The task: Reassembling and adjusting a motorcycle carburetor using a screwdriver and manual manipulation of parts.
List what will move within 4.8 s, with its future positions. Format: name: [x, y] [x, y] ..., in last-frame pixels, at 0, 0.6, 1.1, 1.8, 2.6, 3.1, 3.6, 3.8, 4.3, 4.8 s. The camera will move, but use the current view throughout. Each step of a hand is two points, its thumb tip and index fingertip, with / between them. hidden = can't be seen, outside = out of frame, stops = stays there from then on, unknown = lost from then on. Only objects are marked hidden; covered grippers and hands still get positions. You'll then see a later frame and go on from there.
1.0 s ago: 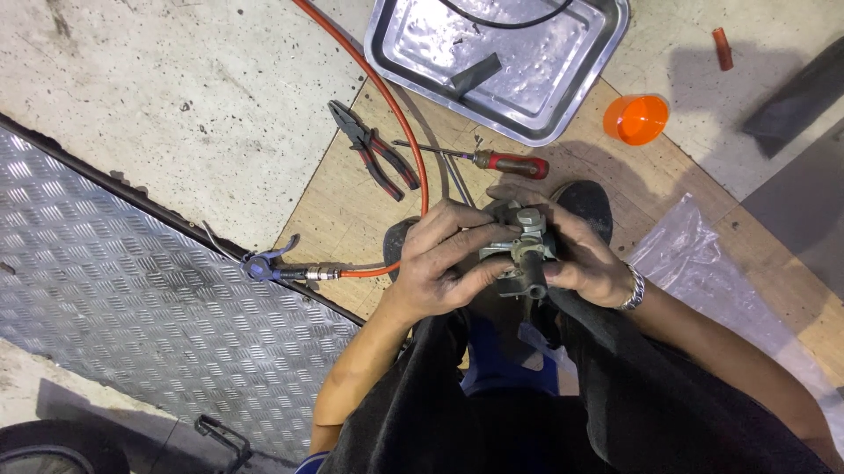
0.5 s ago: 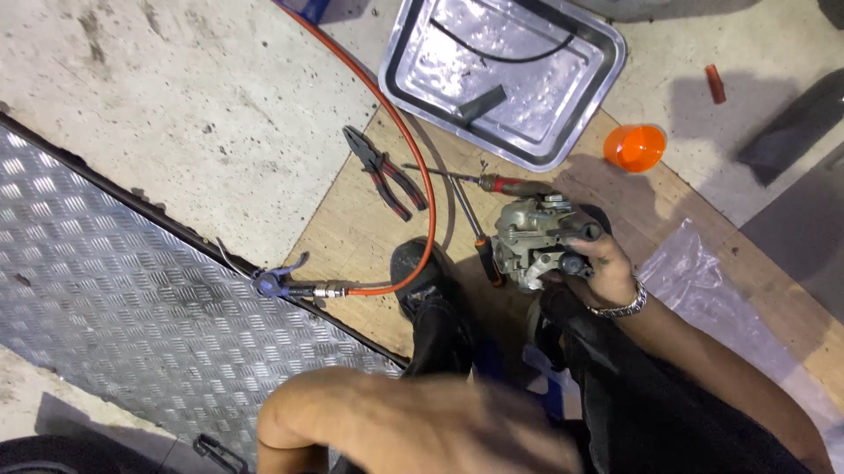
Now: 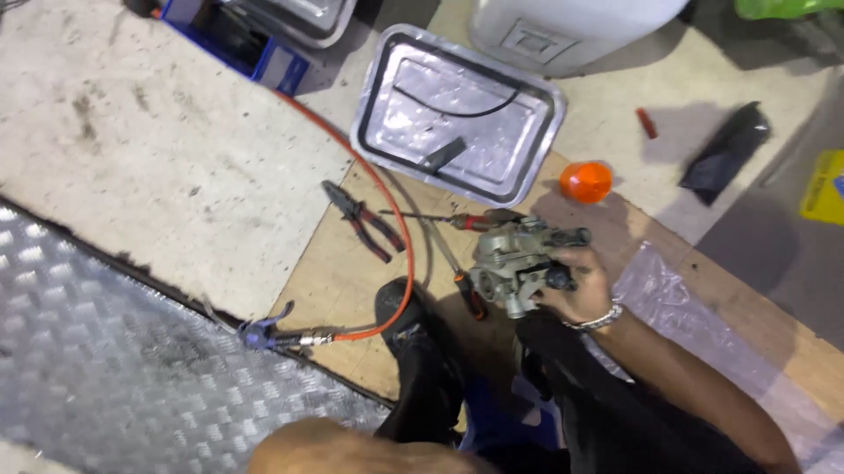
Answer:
grey metal carburetor body: [517, 263] [516, 262] [503, 291] [508, 276] [529, 260] [528, 263] [520, 276] [520, 274] [527, 262] [533, 264]
small metal carburetor valve with black tube: [562, 238] [555, 240] [515, 315] [517, 306] [483, 297] [470, 304] [465, 306] [465, 306] [455, 305] [456, 312]
left hand: outside [422, 372]/[431, 361] [488, 319]/[476, 294] [462, 294]/[458, 276] [504, 319]/[492, 284] [496, 319]/[486, 280] [468, 320]/[468, 287] [468, 321]/[467, 288] [472, 325]/[468, 287] [459, 333]/[462, 297]
right hand: [530, 290]/[554, 249] [539, 277]/[528, 242] [517, 339]/[484, 235] [519, 318]/[501, 228] [493, 315]/[534, 256] [522, 333]/[592, 249] [525, 308]/[543, 223] [541, 295]/[531, 233] [513, 324]/[546, 216] [550, 327]/[559, 211]

